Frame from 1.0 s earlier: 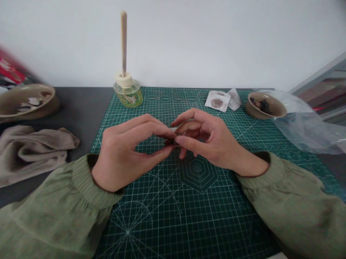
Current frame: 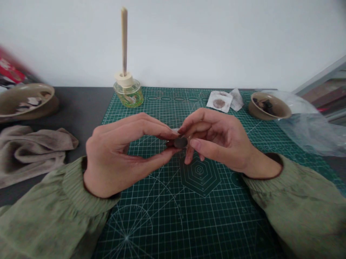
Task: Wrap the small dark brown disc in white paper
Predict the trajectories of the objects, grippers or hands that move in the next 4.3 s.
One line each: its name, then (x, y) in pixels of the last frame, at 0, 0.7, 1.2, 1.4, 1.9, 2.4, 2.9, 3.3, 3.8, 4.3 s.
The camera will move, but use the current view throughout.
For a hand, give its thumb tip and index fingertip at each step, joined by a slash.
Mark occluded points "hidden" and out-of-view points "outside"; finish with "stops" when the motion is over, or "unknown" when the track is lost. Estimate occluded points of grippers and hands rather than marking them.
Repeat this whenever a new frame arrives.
small dark brown disc: (181, 142) (181, 143) (182, 145) (183, 145) (180, 142) (181, 142) (181, 141) (181, 139) (180, 140) (185, 134)
left hand: (178, 143)/(178, 141) (179, 144)/(182, 138) (175, 147)/(182, 146) (176, 145)/(183, 145) (177, 142)/(181, 138) (180, 145)/(180, 138) (176, 140)/(177, 138) (176, 147)/(178, 138) (178, 146)/(176, 138) (171, 143)/(177, 127)
right hand: (179, 160)/(180, 134) (179, 169)/(181, 138) (179, 144)/(181, 131) (181, 140)/(182, 130) (179, 167)/(182, 134) (181, 168)/(185, 137) (177, 162)/(183, 137) (177, 161)/(183, 135) (179, 161)/(183, 134) (182, 142)/(180, 135)

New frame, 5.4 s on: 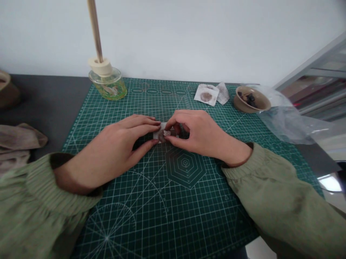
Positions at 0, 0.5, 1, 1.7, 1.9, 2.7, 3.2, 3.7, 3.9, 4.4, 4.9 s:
small dark brown disc: (168, 132) (166, 132) (170, 131) (162, 134) (173, 129) (160, 128) (162, 130) (161, 131) (162, 131) stops
left hand: (157, 141)/(164, 131) (156, 140)/(164, 134) (157, 143)/(164, 135) (160, 144)/(164, 136) (159, 143)/(164, 136) (159, 130)/(157, 128) (157, 130)/(160, 129) (157, 132)/(160, 128) (159, 131)/(157, 129) (155, 130)/(154, 132) (156, 133)/(158, 129)
right hand: (166, 135)/(165, 133) (165, 136)/(164, 132) (166, 137)/(165, 133) (164, 137)/(164, 134) (166, 136)/(166, 132) (158, 153)/(164, 125) (157, 155)/(165, 125) (159, 155)/(165, 125) (159, 154)/(164, 125) (156, 147)/(159, 128) (156, 143)/(164, 124)

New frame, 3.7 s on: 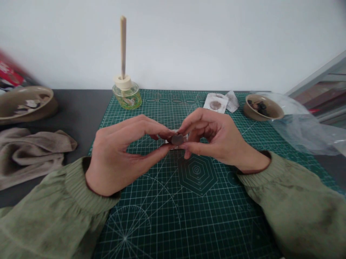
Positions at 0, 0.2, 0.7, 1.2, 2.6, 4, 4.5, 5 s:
right hand: (175, 161)/(179, 134) (176, 161)/(178, 134) (171, 154)/(173, 136) (172, 150)/(178, 133) (172, 142)/(179, 133) (171, 144)/(170, 129) (171, 140)/(178, 128) (170, 152)/(174, 129)

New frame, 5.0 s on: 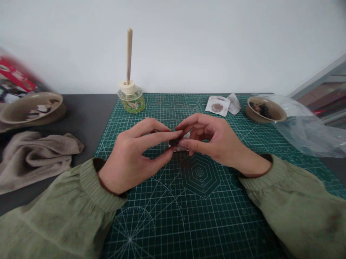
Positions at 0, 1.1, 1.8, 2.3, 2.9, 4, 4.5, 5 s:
small dark brown disc: (176, 140) (180, 138) (180, 138) (183, 133) (183, 140) (183, 144) stops
left hand: (171, 144)/(180, 136) (174, 141)/(178, 139) (174, 140)/(176, 137) (170, 142)/(175, 136) (173, 148)/(180, 144) (174, 148)/(181, 145) (176, 151)/(179, 146) (177, 151)/(179, 146)
right hand: (174, 154)/(177, 131) (179, 148)/(186, 134) (178, 155)/(184, 133) (181, 138)/(180, 134) (183, 144)/(177, 144) (185, 141)/(181, 143) (185, 141)/(180, 145) (186, 141)/(183, 145)

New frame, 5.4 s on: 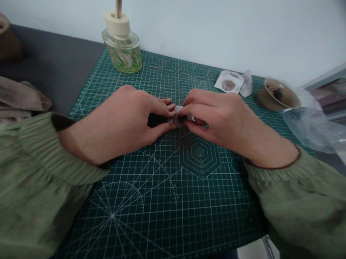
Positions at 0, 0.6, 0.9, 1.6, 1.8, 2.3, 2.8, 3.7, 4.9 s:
small dark brown disc: (182, 119) (187, 120) (186, 119) (193, 116) (191, 102) (193, 106) (193, 109) (186, 117) (180, 119)
brown-stained white paper square: (177, 117) (180, 119) (180, 118) (182, 119) (180, 111) (180, 111) (180, 111) (178, 118) (175, 116)
left hand: (176, 126)/(178, 121) (177, 125)/(181, 120) (176, 125)/(181, 120) (177, 127)/(181, 123) (179, 120)/(184, 103) (185, 107)/(182, 107) (182, 111)/(185, 105) (171, 121)/(179, 118) (174, 124)/(178, 120)
right hand: (189, 116)/(182, 121) (189, 117)/(181, 122) (189, 116)/(181, 121) (193, 118)/(186, 120) (186, 110)/(185, 100) (191, 127)/(185, 100) (191, 126)/(190, 100) (192, 116)/(182, 118) (187, 117)/(179, 122)

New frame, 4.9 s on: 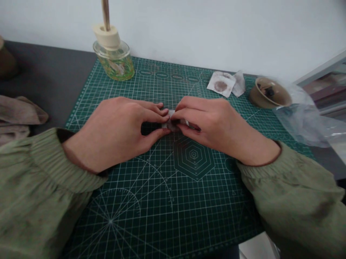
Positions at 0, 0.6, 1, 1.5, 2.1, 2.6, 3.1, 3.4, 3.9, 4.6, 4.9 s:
small dark brown disc: (175, 123) (183, 122) (174, 123) (176, 124) (191, 91) (201, 81) (190, 95) (179, 107) (181, 114) (181, 117) (180, 109)
brown-stained white paper square: (170, 120) (175, 123) (170, 120) (171, 120) (174, 122) (171, 113) (165, 121) stops
left hand: (169, 129)/(173, 124) (170, 129)/(173, 125) (169, 129)/(173, 125) (168, 130)/(172, 124) (165, 115)/(162, 108) (169, 113)/(158, 114) (173, 110)/(170, 91) (173, 110)/(176, 107) (175, 117)/(182, 110) (174, 122)/(186, 118) (165, 126)/(170, 116)
right hand: (181, 122)/(174, 126) (184, 121)/(176, 125) (182, 123)/(174, 126) (186, 122)/(178, 125) (191, 95)/(187, 91) (197, 86)/(196, 82) (185, 106)/(185, 94) (174, 128)/(180, 103) (187, 112)/(184, 100) (174, 127)/(183, 116) (180, 116)/(176, 112)

